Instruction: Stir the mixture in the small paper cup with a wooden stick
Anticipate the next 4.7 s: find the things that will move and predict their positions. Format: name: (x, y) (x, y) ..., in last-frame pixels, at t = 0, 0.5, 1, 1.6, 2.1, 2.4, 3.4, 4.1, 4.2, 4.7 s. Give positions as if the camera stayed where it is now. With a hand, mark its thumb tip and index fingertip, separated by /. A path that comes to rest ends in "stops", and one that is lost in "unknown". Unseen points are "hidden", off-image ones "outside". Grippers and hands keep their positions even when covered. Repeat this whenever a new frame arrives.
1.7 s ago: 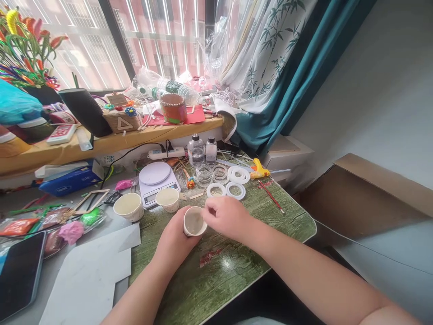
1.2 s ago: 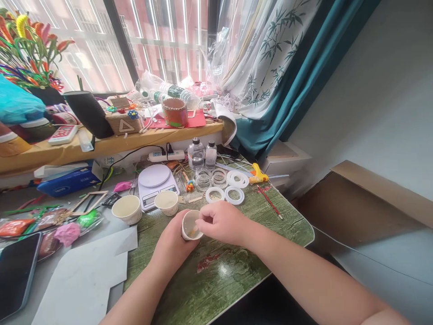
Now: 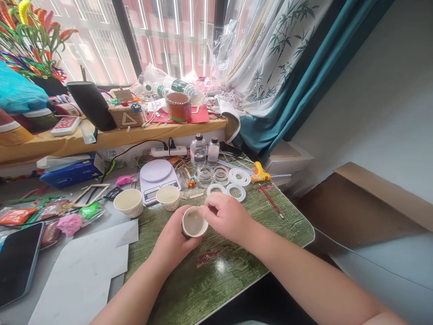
wooden stir stick: (198, 214) (196, 213) (204, 213) (198, 223) (199, 213) (196, 221) (196, 225) (193, 226) (193, 226) (198, 212)
left hand: (200, 230)/(196, 212) (204, 235)/(198, 211) (198, 237)/(205, 213) (200, 232)/(200, 214) (198, 228)/(199, 213) (199, 228)/(199, 213) (196, 230)/(198, 214) (200, 230)/(196, 214) (200, 229)/(195, 213) (201, 227)/(194, 211)
right hand: (205, 210)/(215, 218) (204, 211)/(214, 218) (205, 210)/(215, 217) (204, 217)/(215, 225) (204, 218)/(215, 224) (200, 217)/(214, 226) (201, 215)/(214, 222) (196, 226)/(209, 232) (197, 226)/(209, 233) (202, 214)/(211, 221)

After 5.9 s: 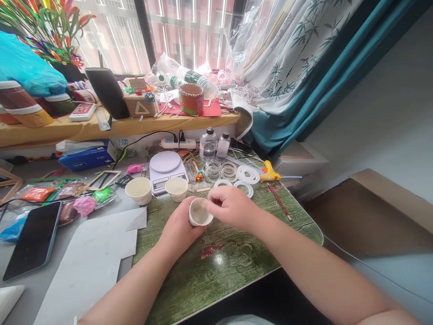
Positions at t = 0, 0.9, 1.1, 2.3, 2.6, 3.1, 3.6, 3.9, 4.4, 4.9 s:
wooden stir stick: (204, 206) (201, 214) (200, 213) (202, 212) (203, 204) (198, 213) (200, 216) (202, 203) (201, 215) (199, 207)

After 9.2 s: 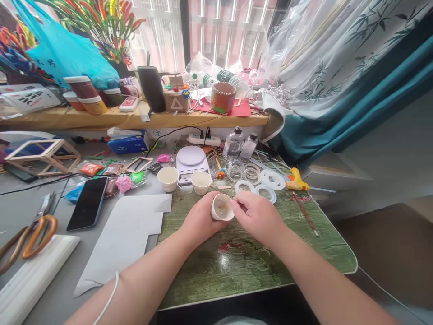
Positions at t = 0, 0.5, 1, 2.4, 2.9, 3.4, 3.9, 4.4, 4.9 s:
wooden stir stick: (229, 203) (226, 213) (228, 208) (224, 208) (228, 206) (225, 209) (225, 208) (228, 204) (231, 201)
left hand: (227, 220)/(224, 201) (226, 221)/(224, 201) (225, 219)/(225, 202) (222, 213)/(220, 195) (223, 212)/(225, 196) (224, 214)/(223, 195) (220, 213)/(221, 193) stops

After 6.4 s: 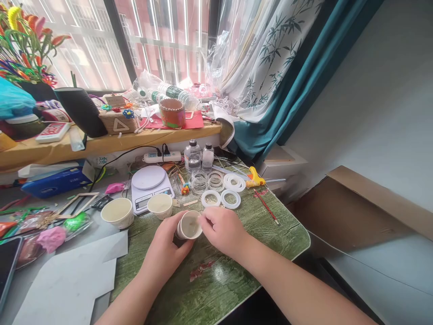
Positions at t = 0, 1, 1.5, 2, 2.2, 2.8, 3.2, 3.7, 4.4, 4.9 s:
small white paper cup: (190, 226) (190, 226) (190, 226) (191, 226) (189, 224) (189, 228) (200, 232) (202, 232) stops
wooden stir stick: (196, 222) (195, 225) (193, 225) (197, 217) (194, 218) (192, 226) (202, 229) (206, 229) (204, 232) (204, 232)
left hand: (189, 236)/(189, 213) (189, 236)/(188, 214) (189, 238)/(189, 215) (190, 237)/(188, 214) (191, 234)/(185, 214) (191, 240)/(191, 216) (205, 245)/(204, 222) (212, 244)/(201, 219) (79, 270)/(132, 229) outside/(71, 269)
right hand: (200, 221)/(211, 231) (201, 219)/(213, 230) (199, 219)/(210, 230) (202, 215)/(212, 227) (204, 215)/(210, 227) (200, 221)/(205, 232) (207, 219)/(212, 230) (210, 219)/(216, 228) (224, 260)/(218, 250) outside/(139, 305)

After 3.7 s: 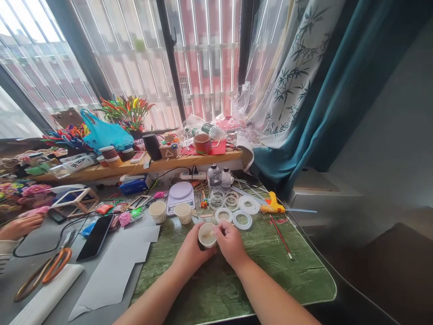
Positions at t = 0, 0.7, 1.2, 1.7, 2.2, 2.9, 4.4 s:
left hand: (214, 250)/(210, 227) (137, 231)/(163, 218) (99, 242)/(135, 225) (132, 266)/(162, 243) (148, 249)/(145, 237) (198, 225)/(199, 222) (203, 238)/(210, 222)
right hand: (214, 226)/(219, 236) (211, 254)/(206, 242) outside/(158, 261) (169, 259)/(152, 258) (208, 289)/(202, 301) (242, 250)/(239, 252) (211, 227)/(215, 234)

